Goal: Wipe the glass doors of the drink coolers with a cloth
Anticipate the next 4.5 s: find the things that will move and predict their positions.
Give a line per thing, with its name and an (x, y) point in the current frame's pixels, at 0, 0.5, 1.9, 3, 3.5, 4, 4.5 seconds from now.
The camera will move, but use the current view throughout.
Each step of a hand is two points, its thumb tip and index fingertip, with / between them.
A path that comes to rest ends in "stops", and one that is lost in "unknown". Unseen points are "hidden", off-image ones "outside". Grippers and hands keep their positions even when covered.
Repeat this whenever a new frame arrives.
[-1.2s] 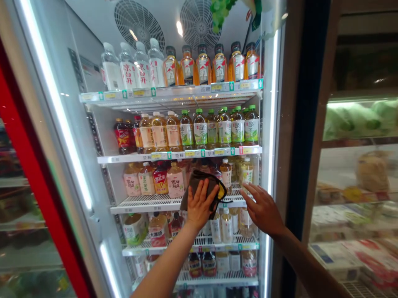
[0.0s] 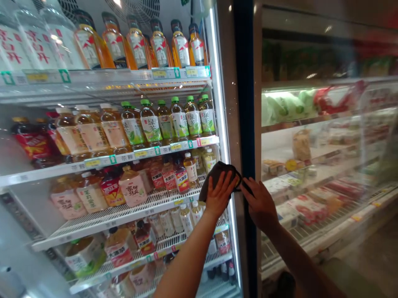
dark gray and yellow cloth: (220, 180) (226, 192) (140, 220) (118, 249) (93, 258) (51, 279) outside
left hand: (226, 193)/(237, 179) (234, 203)/(245, 192) (165, 220)/(156, 206) (136, 248)/(133, 231) (116, 257)/(109, 241) (78, 275)/(72, 256) (24, 294)/(9, 279)
right hand: (252, 197)/(239, 186) (258, 204)/(245, 190) (205, 215)/(193, 202) (165, 237)/(148, 224) (130, 251)/(113, 241) (97, 258)/(61, 255) (69, 259)/(35, 258)

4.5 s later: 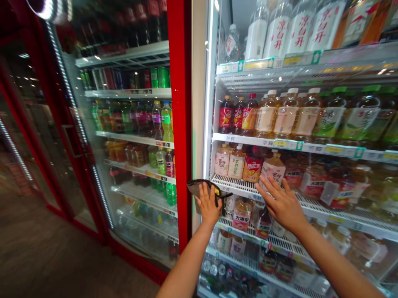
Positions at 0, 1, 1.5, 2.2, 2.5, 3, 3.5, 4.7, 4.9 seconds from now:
dark gray and yellow cloth: (205, 194) (198, 216) (215, 205) (237, 190) (265, 230) (328, 241) (379, 251) outside outside
left hand: (216, 198)/(213, 185) (209, 213)/(201, 202) unknown
right hand: (267, 199)/(255, 185) (263, 201)/(257, 187) (262, 200)/(256, 187) (313, 239)/(294, 226) (348, 273)/(327, 253) outside/(384, 273) outside outside outside

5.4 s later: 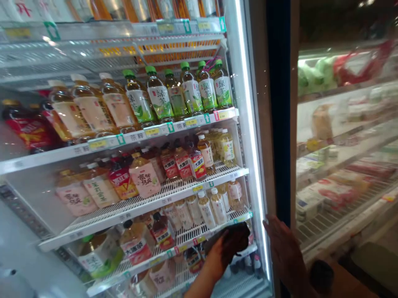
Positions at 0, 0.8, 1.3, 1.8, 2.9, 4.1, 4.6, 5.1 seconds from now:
dark gray and yellow cloth: (230, 240) (169, 265) (109, 295) outside outside outside outside (153, 289)
left hand: (236, 244)/(245, 234) (191, 255)/(180, 252) (137, 277)/(116, 277) outside outside outside outside/(144, 293) (173, 283)/(165, 276)
right hand: (274, 240)/(264, 224) (223, 251)/(216, 256) (194, 276)/(181, 293) (155, 293)/outside (157, 297)/outside (157, 290)/outside (180, 285)/(167, 283) (207, 269)/(195, 268)

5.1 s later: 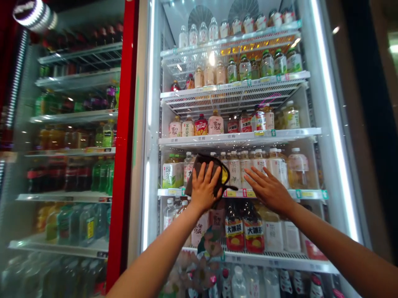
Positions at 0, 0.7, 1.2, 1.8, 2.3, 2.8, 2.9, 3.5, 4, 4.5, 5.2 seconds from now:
dark gray and yellow cloth: (206, 175) (227, 192) (255, 189) (282, 178) (317, 176) (342, 166) (344, 167) (339, 199) (295, 198) (261, 201) (215, 184)
left hand: (220, 186)/(218, 167) (240, 201)/(245, 184) (269, 199)/(277, 183) (299, 188)/(315, 173) (335, 189)/(357, 174) (371, 185)/(385, 164) (372, 186)/(385, 164) (355, 211)/(370, 194) (311, 209)/(321, 191) (275, 209)/(278, 190) (227, 195)/(226, 177)
right hand: (254, 188)/(243, 177) (294, 195)/(278, 184) (315, 201)/(297, 190) (353, 202)/(329, 188) (395, 200)/(374, 177) outside outside outside (387, 207)/(363, 189) (337, 202)/(320, 185) (271, 200)/(257, 186)

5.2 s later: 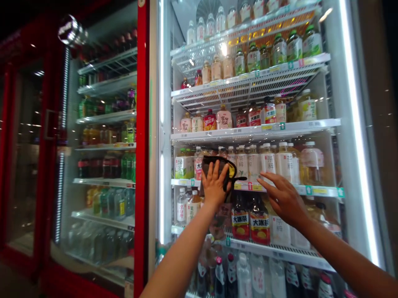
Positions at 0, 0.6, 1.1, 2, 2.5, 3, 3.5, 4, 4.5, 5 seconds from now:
dark gray and yellow cloth: (218, 175) (187, 190) (165, 192) (158, 200) (162, 202) (185, 201) (194, 196) (219, 190) (242, 196) (253, 209)
left hand: (229, 186)/(228, 169) (198, 191)/(192, 176) (176, 190)/(168, 177) (167, 199)/(159, 188) (170, 203)/(164, 190) (191, 208)/(187, 193) (202, 201)/(198, 186) (228, 198)/(225, 181) (255, 203)/(248, 180) (229, 205)/(234, 191)
right hand: (269, 192)/(256, 179) (233, 200)/(218, 191) (231, 204)/(215, 198) (226, 213)/(216, 199) (227, 211)/(216, 199) (227, 207)/(216, 196) (231, 201)/(218, 192) (274, 209)/(258, 200) (290, 205)/(276, 188) (243, 219)/(237, 201)

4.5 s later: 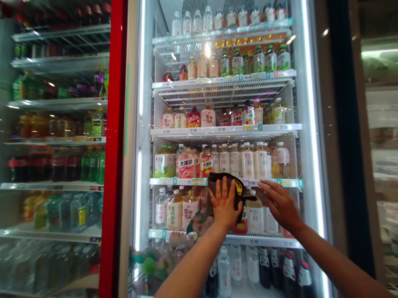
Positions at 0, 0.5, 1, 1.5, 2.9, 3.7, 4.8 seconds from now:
dark gray and yellow cloth: (226, 192) (235, 204) (273, 200) (293, 220) (328, 220) (317, 219) (233, 224)
left hand: (237, 198)/(231, 177) (215, 201)/(219, 187) (226, 206)/(230, 188) (244, 212)/(245, 193) (268, 221)/(277, 207) (269, 224)/(275, 208) (198, 238)/(195, 209)
right hand: (267, 197)/(257, 182) (226, 215)/(221, 197) (258, 206)/(250, 190) (269, 214)/(274, 198) (314, 218)/(323, 204) (300, 217)/(305, 203) (218, 229)/(214, 214)

